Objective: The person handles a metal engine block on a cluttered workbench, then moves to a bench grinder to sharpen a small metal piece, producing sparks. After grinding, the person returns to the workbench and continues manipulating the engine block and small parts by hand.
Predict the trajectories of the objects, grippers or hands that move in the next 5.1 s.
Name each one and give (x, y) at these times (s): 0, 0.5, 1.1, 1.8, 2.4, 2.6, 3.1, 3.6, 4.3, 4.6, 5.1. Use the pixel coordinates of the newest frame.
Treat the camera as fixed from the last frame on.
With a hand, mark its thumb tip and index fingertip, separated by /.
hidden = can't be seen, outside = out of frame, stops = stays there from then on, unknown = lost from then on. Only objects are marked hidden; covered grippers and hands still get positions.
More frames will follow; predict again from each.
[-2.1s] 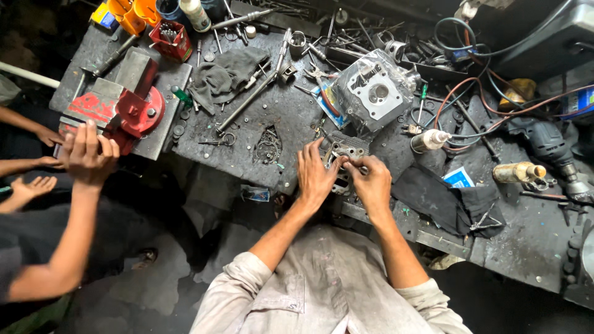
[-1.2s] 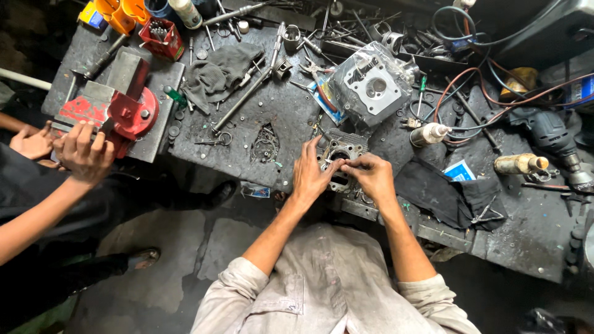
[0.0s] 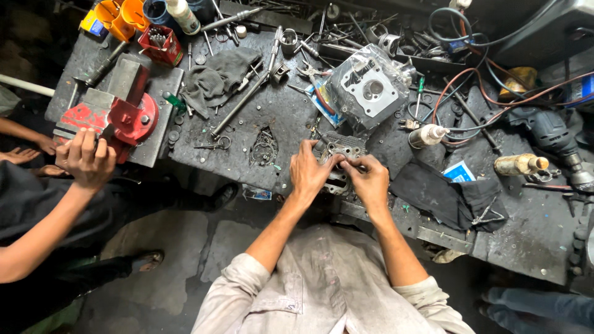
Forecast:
left hand: (341, 157)/(312, 141) (342, 156)/(317, 133) (342, 145)/(313, 130) (339, 157)/(319, 131) (344, 155)/(319, 133) (345, 154)/(317, 136) (344, 158)/(317, 136) (345, 153)/(316, 139) (344, 156)/(317, 136) stops
right hand: (343, 165)/(350, 160) (343, 162)/(347, 160) (345, 151)/(354, 149) (342, 165)/(348, 160) (345, 160)/(350, 157) (347, 161)/(354, 159) (345, 163)/(351, 161) (347, 159)/(354, 158) (347, 162)/(352, 161) (347, 161)/(354, 158) (346, 163)/(351, 162)

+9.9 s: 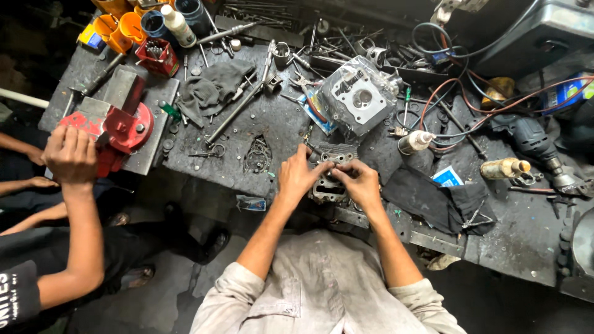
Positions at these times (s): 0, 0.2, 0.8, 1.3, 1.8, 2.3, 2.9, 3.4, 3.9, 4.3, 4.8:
small thin metal scraper blade: (335, 166) (342, 167) (337, 169) (331, 173) (330, 170) (329, 168) (330, 171) (323, 172) (319, 174) (326, 174) (331, 168)
left hand: (333, 164)/(308, 154) (332, 177)/(308, 153) (309, 146)/(312, 137) (314, 141)/(320, 135) (300, 153)/(297, 150) (298, 158)/(296, 156) (301, 159)/(300, 156) (301, 157)/(301, 154) (298, 158)/(299, 153) (335, 177)/(297, 147) (329, 170)/(307, 154)
right hand: (335, 172)/(340, 170) (342, 170)/(346, 164) (348, 175)/(348, 169) (340, 177)/(340, 170) (344, 173)/(345, 167) (334, 177)/(336, 170) (341, 176)/(342, 170) (331, 178)/(332, 171) (331, 175)/(330, 168) (338, 175)/(336, 168) (335, 172)/(338, 164)

